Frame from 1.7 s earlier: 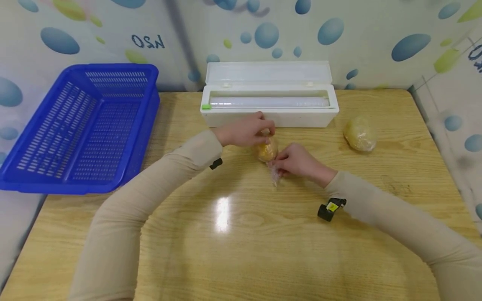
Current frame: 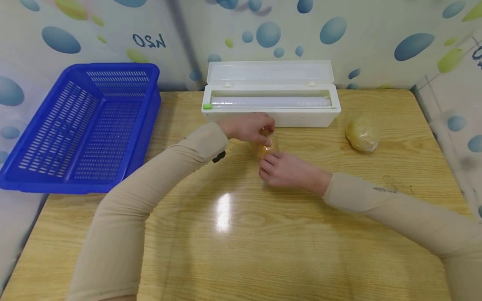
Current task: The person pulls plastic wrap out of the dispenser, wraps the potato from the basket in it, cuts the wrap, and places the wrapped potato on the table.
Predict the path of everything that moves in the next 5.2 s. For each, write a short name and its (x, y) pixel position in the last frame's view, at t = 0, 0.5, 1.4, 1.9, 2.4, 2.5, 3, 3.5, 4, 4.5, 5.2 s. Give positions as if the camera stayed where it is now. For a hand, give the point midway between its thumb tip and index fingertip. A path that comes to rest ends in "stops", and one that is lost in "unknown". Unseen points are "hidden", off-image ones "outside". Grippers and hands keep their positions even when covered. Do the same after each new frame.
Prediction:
right hand: (261, 168) (263, 164) (266, 157) (270, 157) (273, 158) (274, 160) (267, 158) (266, 161) (267, 150) (272, 160) (267, 154)

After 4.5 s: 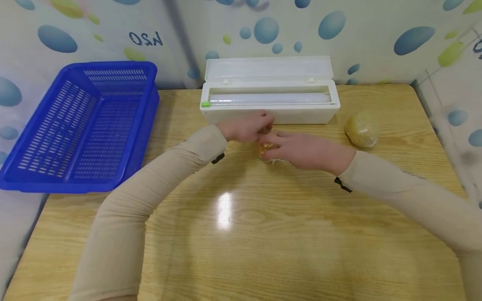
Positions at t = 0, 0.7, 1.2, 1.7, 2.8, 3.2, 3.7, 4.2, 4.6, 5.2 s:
left hand: (266, 135) (265, 134) (268, 135) (266, 140) (265, 139) (265, 139) (264, 139) (265, 139) (265, 139) (254, 141)
right hand: (271, 157) (266, 151) (264, 143) (266, 143) (277, 163) (273, 162) (268, 166) (270, 162) (268, 161) (268, 148)

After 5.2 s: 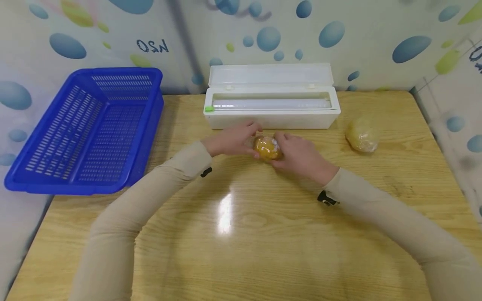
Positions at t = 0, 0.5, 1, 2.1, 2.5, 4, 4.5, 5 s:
orange-brown potato in plastic wrap: (267, 147) (272, 150) (272, 150) (272, 149) (273, 150) (269, 150) (263, 153) (262, 162)
left hand: (256, 145) (238, 163) (231, 174) (260, 165) (264, 173) (250, 154) (243, 147) (244, 144)
right hand: (270, 152) (275, 141) (271, 143) (266, 144) (267, 144) (268, 145) (266, 150) (264, 157)

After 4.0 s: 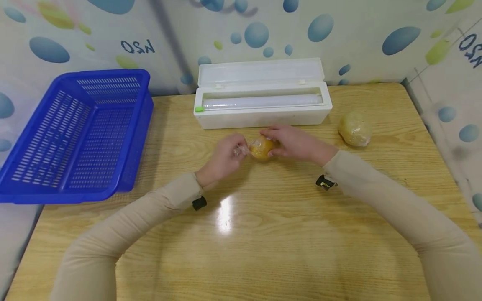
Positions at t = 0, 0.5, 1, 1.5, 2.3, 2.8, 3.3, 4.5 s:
orange-brown potato in plastic wrap: (262, 149) (256, 152) (255, 161) (252, 159) (254, 156) (254, 158) (257, 156) (259, 151)
left hand: (243, 153) (236, 147) (236, 144) (236, 139) (248, 152) (244, 148) (244, 147) (257, 152)
right hand: (261, 144) (259, 149) (257, 156) (254, 155) (254, 152) (255, 151) (256, 147) (261, 151)

